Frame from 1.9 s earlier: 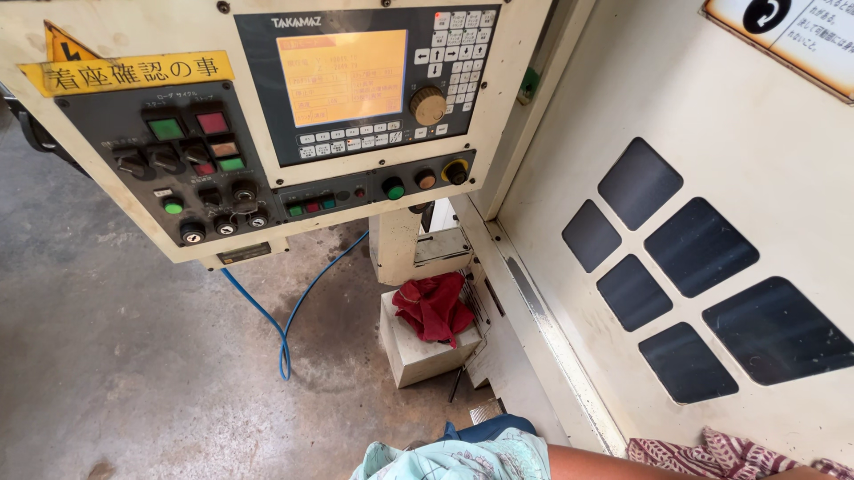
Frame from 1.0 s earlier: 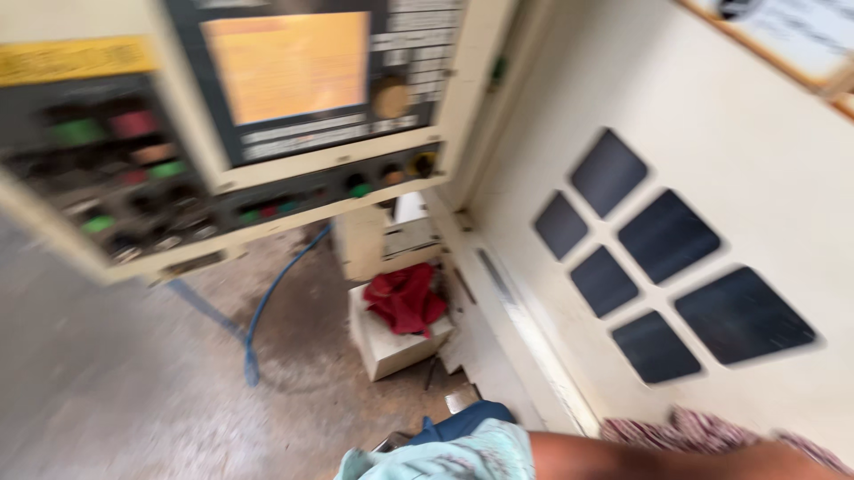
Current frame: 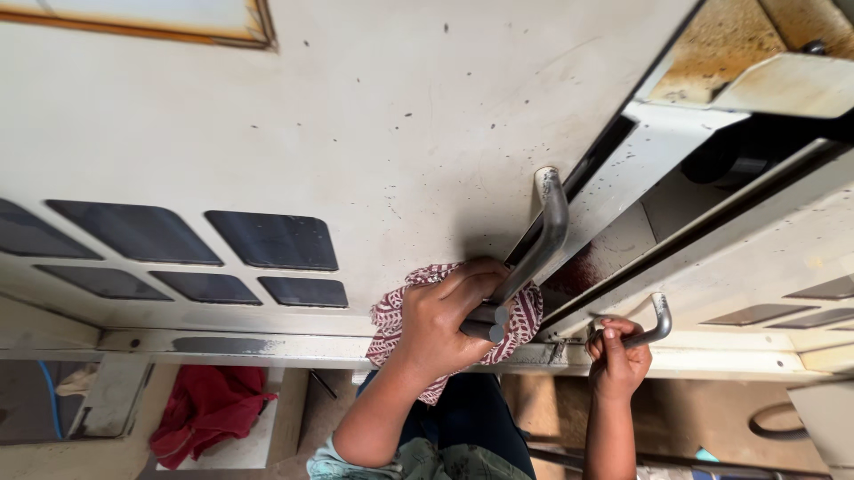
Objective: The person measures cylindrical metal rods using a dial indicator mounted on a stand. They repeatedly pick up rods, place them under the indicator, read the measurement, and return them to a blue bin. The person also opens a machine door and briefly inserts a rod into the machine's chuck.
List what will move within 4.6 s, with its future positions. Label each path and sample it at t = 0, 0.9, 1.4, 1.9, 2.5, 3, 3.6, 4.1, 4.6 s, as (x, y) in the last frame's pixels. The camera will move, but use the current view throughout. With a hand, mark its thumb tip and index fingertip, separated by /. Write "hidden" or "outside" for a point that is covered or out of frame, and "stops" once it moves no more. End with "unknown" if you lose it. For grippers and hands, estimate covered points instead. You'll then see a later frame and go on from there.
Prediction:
pair of cylindrical metal rods: (486, 324) (502, 330) (479, 316) (442, 321) (457, 315) (469, 314) (469, 320) (460, 321) (453, 316)
cream sliding machine door with short handle and tape residue: (767, 267) (735, 288) (748, 217) (745, 156) (738, 165) (706, 197) (719, 200) (729, 207) (727, 211)
left hand: (504, 306)/(499, 284) (514, 309)/(507, 285) (495, 294)/(489, 274) (464, 292)/(456, 285) (480, 290)/(469, 269) (495, 290)/(484, 276) (493, 295)/(485, 278) (489, 296)/(478, 277) (482, 294)/(475, 277)
right hand: (609, 330)/(608, 325) (614, 338)/(614, 333) (556, 329)/(554, 323) (490, 331)/(493, 326) (495, 326)/(497, 319) (511, 330)/(510, 324) (513, 334)/(510, 327) (504, 334)/(504, 330) (502, 331)/(502, 327)

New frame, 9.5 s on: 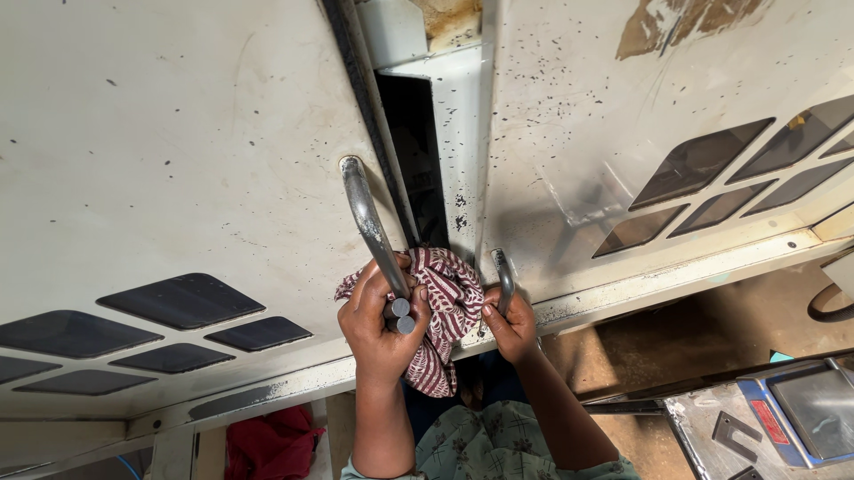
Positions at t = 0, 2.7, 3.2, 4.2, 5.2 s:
pair of cylindrical metal rods: (399, 316) outside (271, 415) (416, 263) (437, 285)
cream sliding machine door with short handle and tape residue: (660, 123) hidden (585, 177) (618, 126) (636, 132)
left hand: (422, 287)/(407, 271) outside (277, 372)/(247, 356) (461, 254)/(436, 222) (458, 268)/(431, 253)

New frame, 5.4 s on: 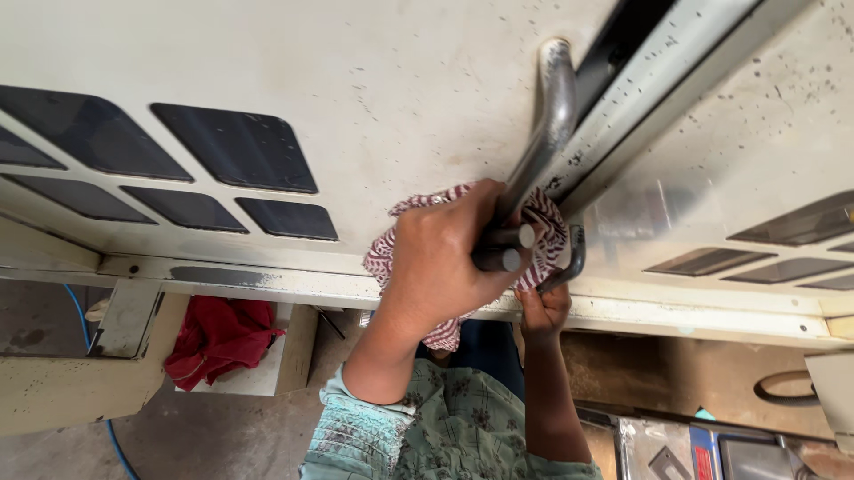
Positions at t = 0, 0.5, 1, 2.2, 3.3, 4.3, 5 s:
pair of cylindrical metal rods: (503, 249) (498, 242) (484, 243) (478, 242) (483, 256) (475, 255) (458, 226)
cream sliding machine door with short handle and tape residue: (734, 160) (763, 141) (774, 141) (763, 142) (818, 192) (838, 198) (829, 149)
left hand: (524, 238)/(507, 208) (523, 236)/(504, 207) (509, 231)/(488, 218) (507, 227)/(486, 214) (507, 236)/(485, 226) (498, 237)/(487, 221) (492, 210)/(470, 203)
right hand: (528, 283)/(533, 259) (524, 279)/(531, 259) (516, 278)/(522, 254) (511, 278)/(514, 261) (580, 281)/(583, 277) (579, 278)/(583, 274) (517, 258)/(518, 252)

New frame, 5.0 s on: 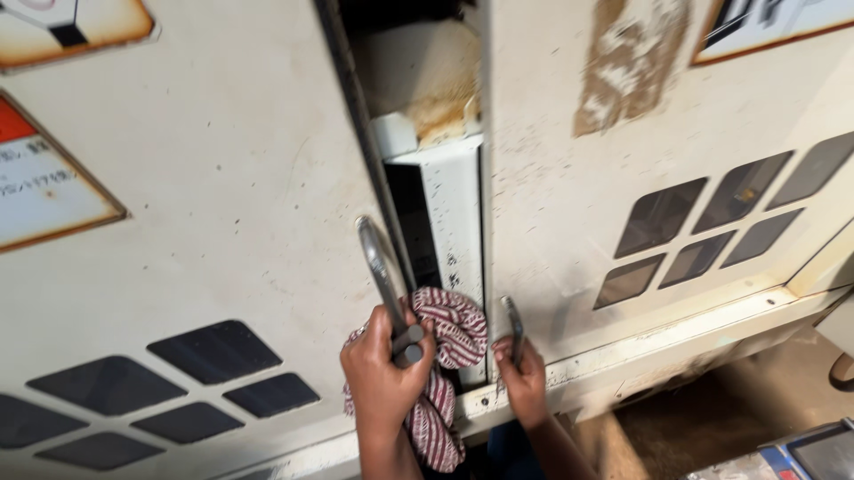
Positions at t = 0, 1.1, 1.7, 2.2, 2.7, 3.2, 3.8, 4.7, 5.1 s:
pair of cylindrical metal rods: (407, 345) (419, 349) (418, 351) (417, 351) (420, 353) (427, 347) (427, 350) (412, 357) (410, 358)
cream sliding machine door with short handle and tape residue: (660, 173) (634, 180) (636, 187) (632, 186) (633, 186) (617, 188) (612, 192) (625, 193) (622, 195)
right hand: (499, 354)/(497, 349) (509, 362)/(508, 354) (508, 364)/(506, 356) (508, 365)/(506, 355) (509, 364)/(508, 355) (516, 360)/(516, 350) (516, 362)/(516, 352) (504, 369)/(502, 359) (503, 369)/(501, 360)

